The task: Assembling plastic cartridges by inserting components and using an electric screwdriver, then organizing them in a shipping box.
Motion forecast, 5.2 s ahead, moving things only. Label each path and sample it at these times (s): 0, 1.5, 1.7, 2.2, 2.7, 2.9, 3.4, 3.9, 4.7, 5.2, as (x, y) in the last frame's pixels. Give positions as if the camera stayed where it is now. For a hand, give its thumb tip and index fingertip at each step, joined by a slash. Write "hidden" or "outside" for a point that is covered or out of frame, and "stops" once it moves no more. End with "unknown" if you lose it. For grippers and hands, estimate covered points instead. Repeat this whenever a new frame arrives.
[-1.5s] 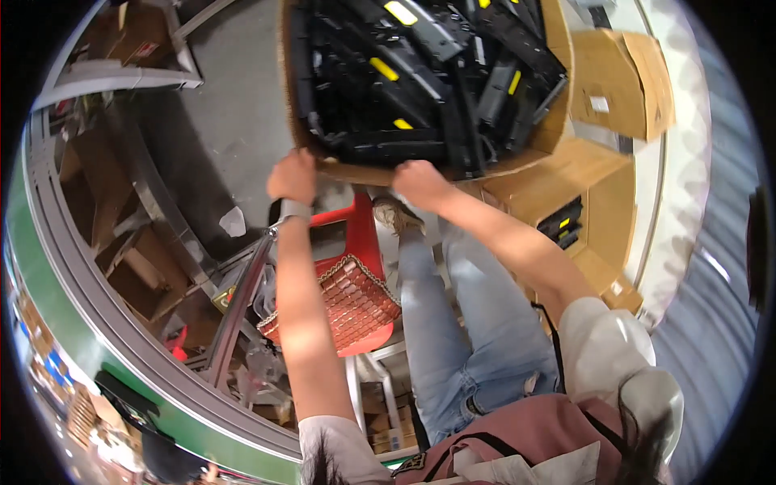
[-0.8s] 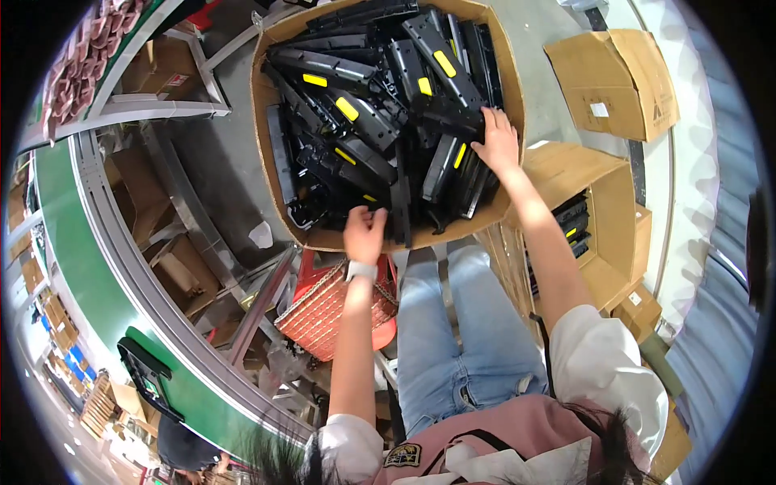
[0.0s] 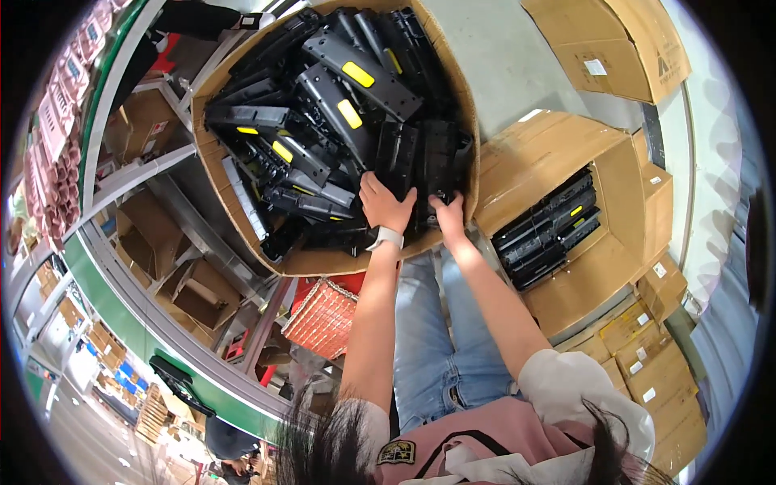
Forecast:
bunch of black plastic cartridge shells: (418, 158) (415, 185) (412, 185) (421, 189) (419, 261) (413, 338) (400, 450) outside (539, 447) (544, 441)
left hand: (412, 190)/(369, 174) (368, 163)/(379, 190) (367, 160)/(376, 173) (408, 195)/(393, 183) (415, 291)/(402, 265) (447, 359)/(423, 331) (427, 456)/(416, 442) (513, 474)/(513, 467) (550, 432)/(551, 421) (558, 435)/(562, 424)
right hand: (430, 196)/(448, 189) (424, 205)/(433, 190) (421, 207)/(426, 189) (421, 215)/(419, 199) (452, 302)/(435, 261) (488, 360)/(441, 317) (410, 434)/(389, 415) (494, 478)/(497, 469) (535, 443)/(526, 440) (526, 457)/(523, 456)

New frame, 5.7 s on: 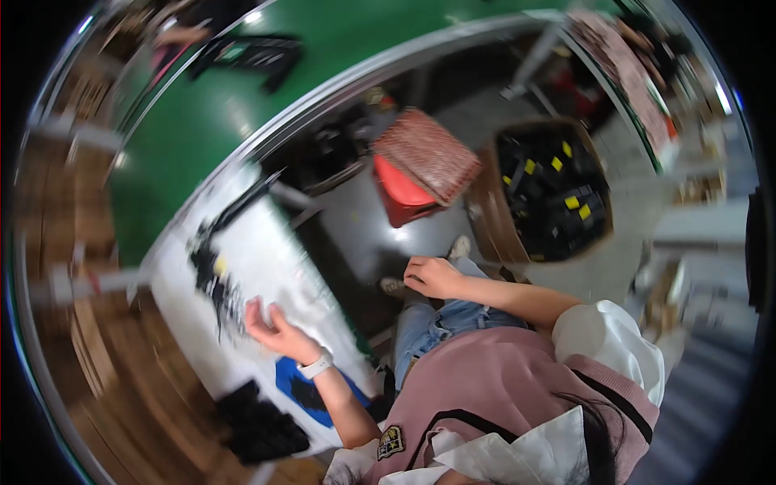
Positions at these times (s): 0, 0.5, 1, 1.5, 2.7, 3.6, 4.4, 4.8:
left hand: (275, 311)/(259, 308) (527, 219)/(525, 213) (555, 223)/(549, 193) (567, 228)/(565, 200) (575, 218)/(574, 195) (580, 220)/(575, 199) (582, 220)/(570, 207) (578, 212)/(567, 195)
right hand: (409, 282)/(410, 279) (550, 245)/(554, 244) (580, 234)/(582, 250) (576, 233)/(581, 243) (587, 238)/(576, 241) (587, 231)/(581, 234) (582, 237)/(574, 233) (577, 238)/(570, 236)

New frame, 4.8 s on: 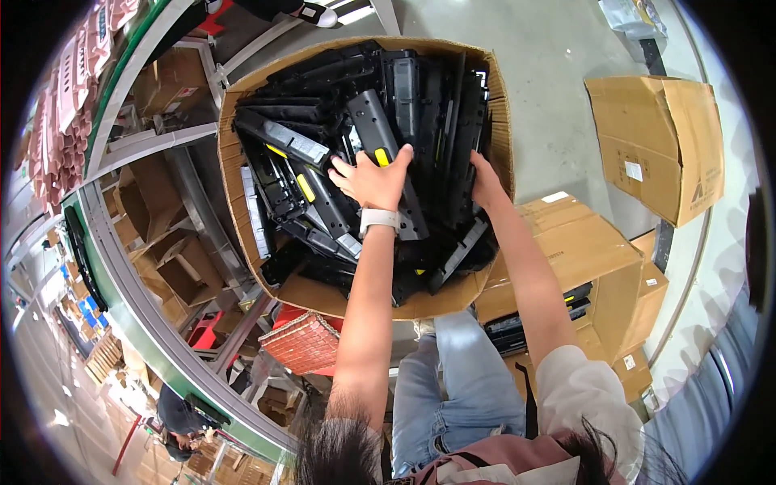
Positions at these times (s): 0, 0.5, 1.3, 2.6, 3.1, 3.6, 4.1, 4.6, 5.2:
bunch of black plastic cartridge shells: (427, 145) (410, 149) (416, 157) (422, 149) (431, 248) (413, 404) (359, 474) outside outside
left hand: (405, 151)/(366, 157) (386, 163)/(368, 156) (402, 195)/(382, 174) (405, 135)/(361, 117) (407, 283)/(358, 222) (408, 439)/(373, 400) outside/(375, 475) outside outside
right hand: (462, 149)/(455, 141) (442, 163)/(437, 140) (441, 174)/(432, 157) (444, 162)/(436, 149) (446, 273)/(432, 233) (457, 435)/(431, 386) (368, 475)/(357, 452) outside outside/(429, 483)

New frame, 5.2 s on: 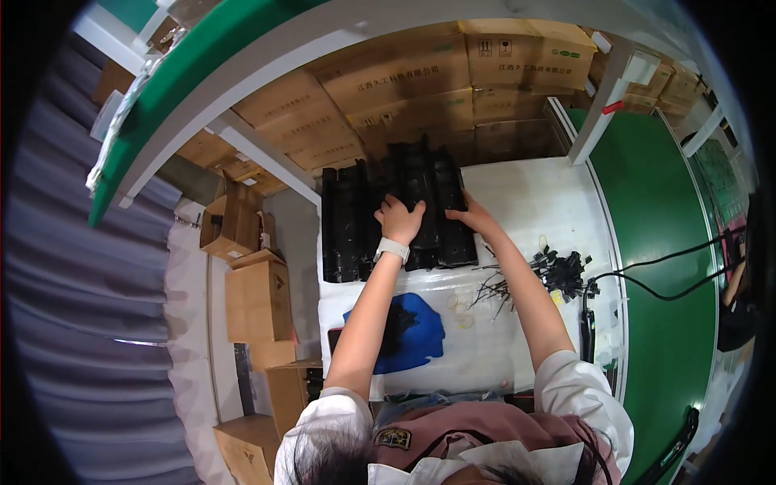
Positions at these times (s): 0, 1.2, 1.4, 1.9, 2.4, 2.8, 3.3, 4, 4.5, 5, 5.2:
bunch of black plastic cartridge shells: (427, 209) (441, 212) (444, 212) (434, 225) stops
bundle of black wires: (546, 273) (541, 279) (536, 291) (538, 299) stops
left hand: (424, 201)/(386, 194) (455, 233)/(426, 205) (462, 227)/(434, 201) (476, 239)/(450, 211) (527, 427)/(541, 421) outside outside outside outside outside outside
right hand: (444, 211)/(455, 191) (519, 273)/(531, 255) (517, 297)/(529, 278) (512, 356)/(524, 342) (447, 444)/(459, 441) (402, 477)/(404, 479) outside outside outside outside outside

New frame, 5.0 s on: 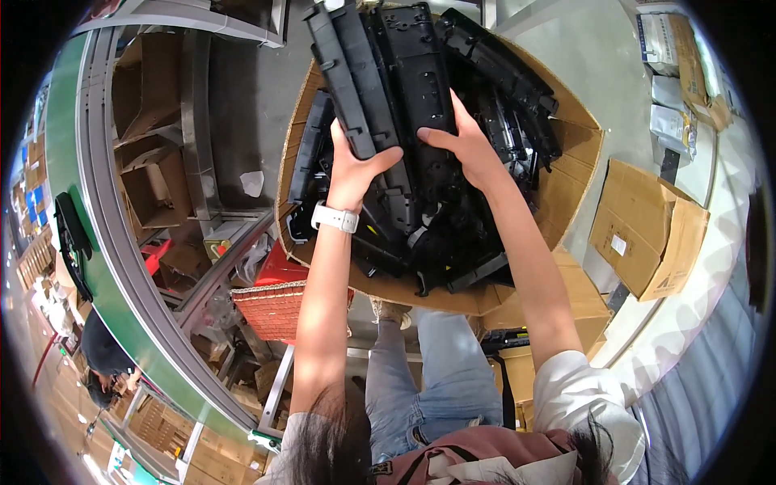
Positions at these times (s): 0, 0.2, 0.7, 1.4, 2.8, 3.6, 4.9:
bunch of black plastic cartridge shells: (388, 109) (374, 107) (395, 180) (380, 176) (367, 209) (365, 400) (330, 482)
left hand: (400, 154)/(358, 109) (393, 164)/(349, 116) (403, 230)/(365, 188) (406, 229)/(372, 199) (376, 272)/(350, 236) (411, 450)/(359, 415) (331, 483)/(347, 481)
right hand: (421, 134)/(432, 84) (410, 142)/(426, 86) (420, 216)/(439, 162) (417, 212)/(429, 160) (397, 264)/(413, 213) (407, 447)/(384, 418) (323, 482)/(327, 476)

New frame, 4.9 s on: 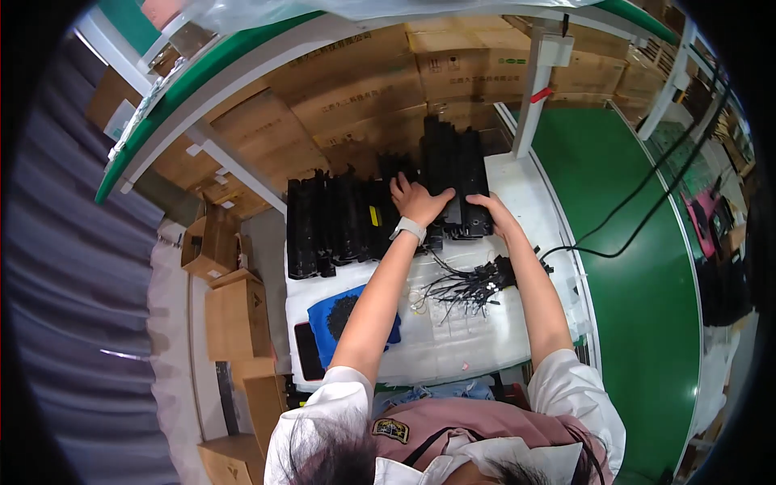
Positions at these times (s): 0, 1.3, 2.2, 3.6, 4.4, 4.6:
bunch of black plastic cartridge shells: (453, 182) (441, 198) (441, 198) hidden hidden hidden
left hand: (453, 193)/(420, 186) (464, 272)/(460, 258) outside outside outside outside
right hand: (471, 198)/(464, 196) (488, 264)/(499, 250) (369, 476)/(371, 476) outside outside outside

